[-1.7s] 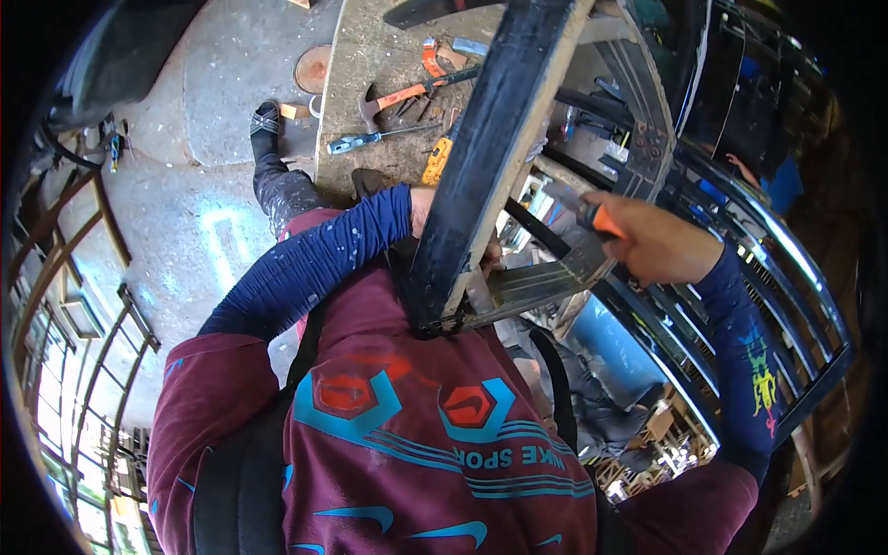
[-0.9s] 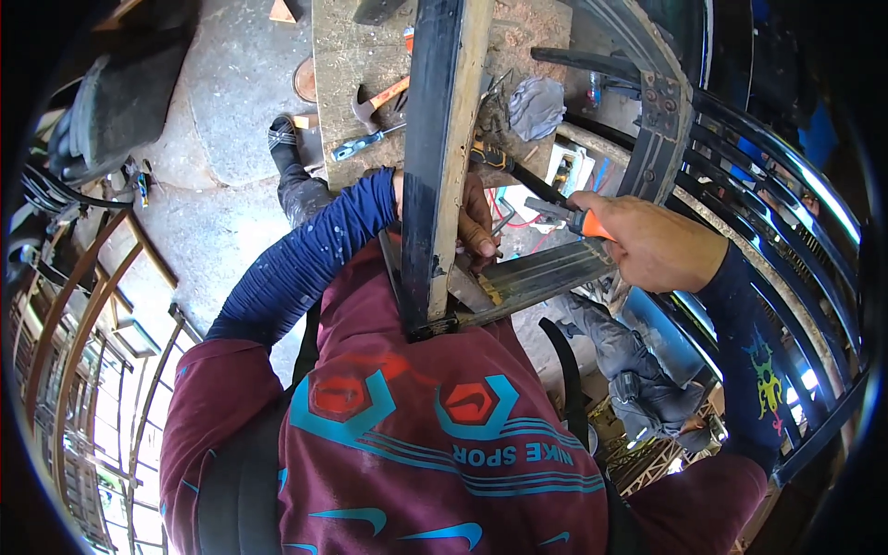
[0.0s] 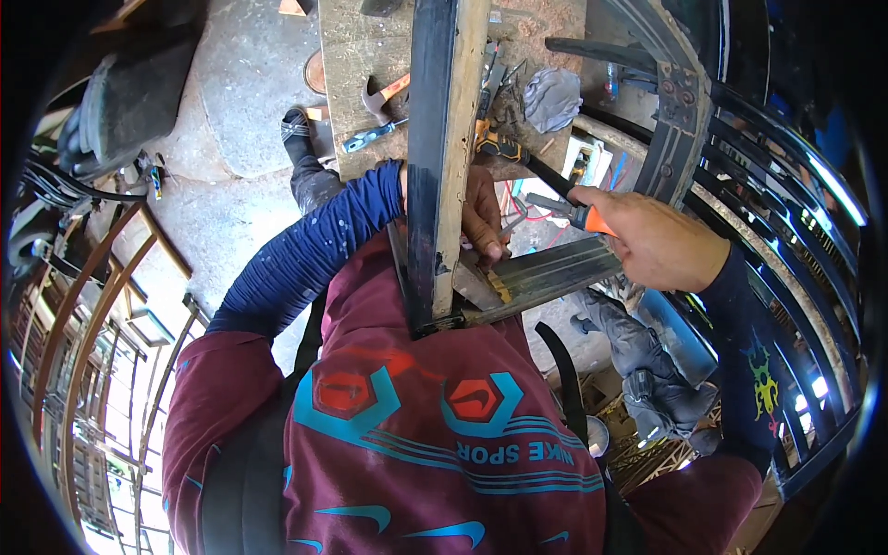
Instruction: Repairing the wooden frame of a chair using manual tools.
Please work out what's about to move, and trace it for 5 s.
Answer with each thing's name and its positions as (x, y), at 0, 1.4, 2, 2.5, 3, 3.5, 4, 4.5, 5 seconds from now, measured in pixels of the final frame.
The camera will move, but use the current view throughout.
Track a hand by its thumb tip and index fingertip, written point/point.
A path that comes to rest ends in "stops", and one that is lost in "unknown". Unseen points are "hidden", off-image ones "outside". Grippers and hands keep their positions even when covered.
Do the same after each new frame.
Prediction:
orange-handled pliers: (584, 216) (557, 232) (550, 219) (578, 172) (625, 179) (609, 177) (550, 178) (545, 170) (547, 169)
L-shaped metal hex key: (512, 222) (506, 222) (512, 226) (506, 221) (519, 220) (522, 214) (503, 212) stops
left hand: (503, 254)/(492, 258) (500, 257)/(489, 259) (500, 251)/(503, 266) (488, 247)/(474, 261) (501, 243)/(491, 262) (502, 236)/(498, 255) (486, 232)/(479, 250) stops
right hand: (624, 242)/(589, 189) (547, 267)/(583, 261) (570, 229)/(557, 198) (565, 192)/(572, 195) (621, 203)/(621, 186) (613, 196)/(593, 146) (574, 168)/(561, 149) (567, 174)/(556, 145) (581, 176)/(565, 151)

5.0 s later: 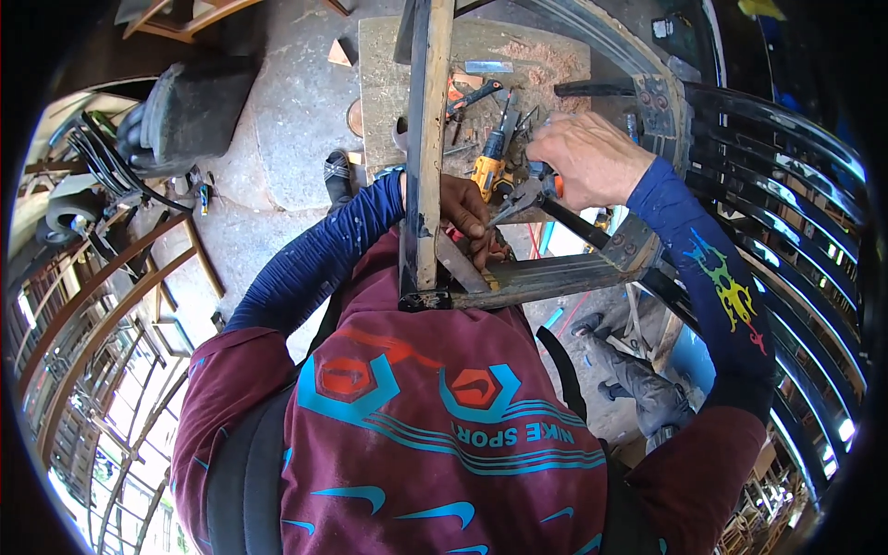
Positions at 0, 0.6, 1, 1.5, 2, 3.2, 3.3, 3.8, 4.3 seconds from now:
orange-handled pliers: (541, 182) (575, 155) (537, 203) (519, 231) (555, 173) (544, 195) (535, 188) stops
left hand: (480, 237)/(478, 256) (494, 222)/(483, 244) (495, 225)/(486, 246) (490, 224)/(482, 242) (486, 231)/(481, 249) (486, 238)/(481, 255) (487, 236)/(486, 253) (494, 222)/(500, 240) (492, 226)/(505, 240)
right hand: (573, 186)/(556, 164) (574, 146)/(566, 114) (507, 212)/(522, 234) (519, 217)/(509, 203) (543, 187)/(554, 176) (564, 188)/(548, 167) (550, 172)/(539, 158) (533, 171)/(525, 156) (550, 189)/(529, 154)

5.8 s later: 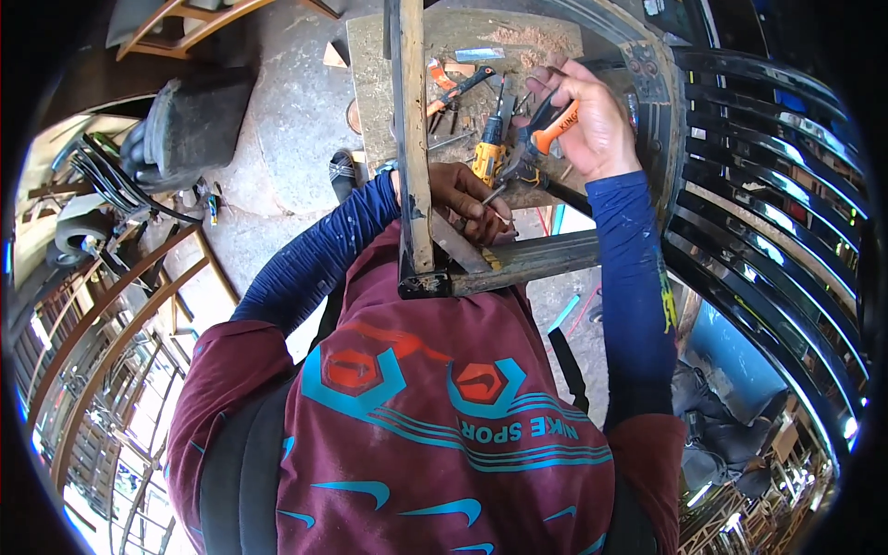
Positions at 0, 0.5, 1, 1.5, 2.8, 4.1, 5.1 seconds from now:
orange-handled pliers: (538, 142) (520, 115) (460, 108) stops
left hand: (482, 213)/(502, 223) (478, 225)/(486, 232) (473, 231)/(477, 243) (478, 228)/(478, 239) (470, 217)/(477, 239) (462, 225)/(465, 236) (479, 220)/(484, 241)
right hand: (555, 95)/(546, 62) (509, 87)/(507, 85) (458, 109)/(497, 144) (488, 184)/(524, 214) (496, 198)/(518, 210) (461, 139)/(516, 193) (503, 213)/(524, 209)

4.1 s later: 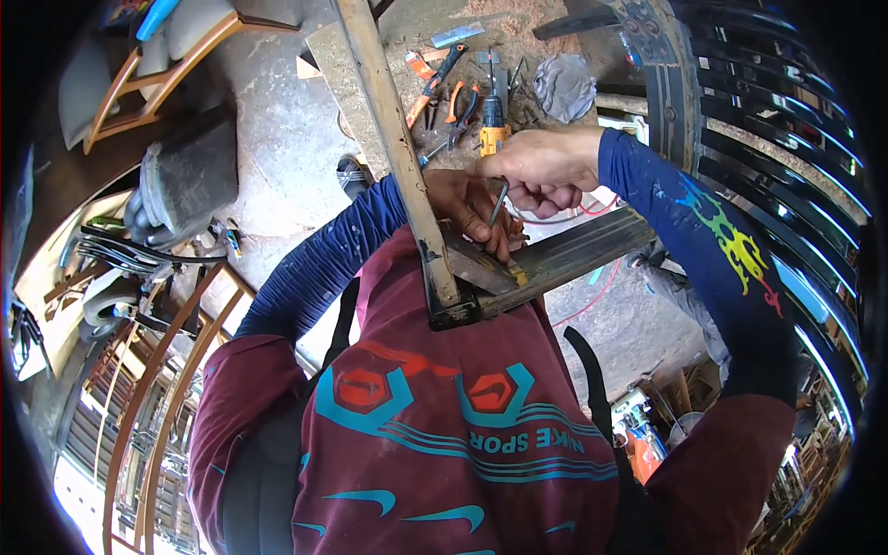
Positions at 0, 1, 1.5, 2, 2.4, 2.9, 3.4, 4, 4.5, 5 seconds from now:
L-shaped metal hex key: (498, 203) (513, 207) (498, 220) (497, 205) (507, 207) (499, 205) (500, 214) (500, 212) (510, 214) (506, 226)
left hand: (483, 246)/(489, 253) (499, 238)/(508, 254) (488, 239)/(496, 255) (487, 244)/(504, 257) (490, 240)/(505, 251) (487, 242)/(489, 254) (479, 245)/(498, 255) (482, 241)/(490, 254) (489, 243)/(500, 255) (490, 247)/(502, 262)
right hand: (462, 157)/(531, 201) (522, 225)/(542, 212) (511, 221)/(532, 208) (513, 166)/(539, 190) (521, 203)/(547, 215) (512, 159)/(532, 180) (500, 195)/(514, 208) (475, 186)/(542, 217) (493, 188)/(548, 212) (515, 214)/(557, 216)

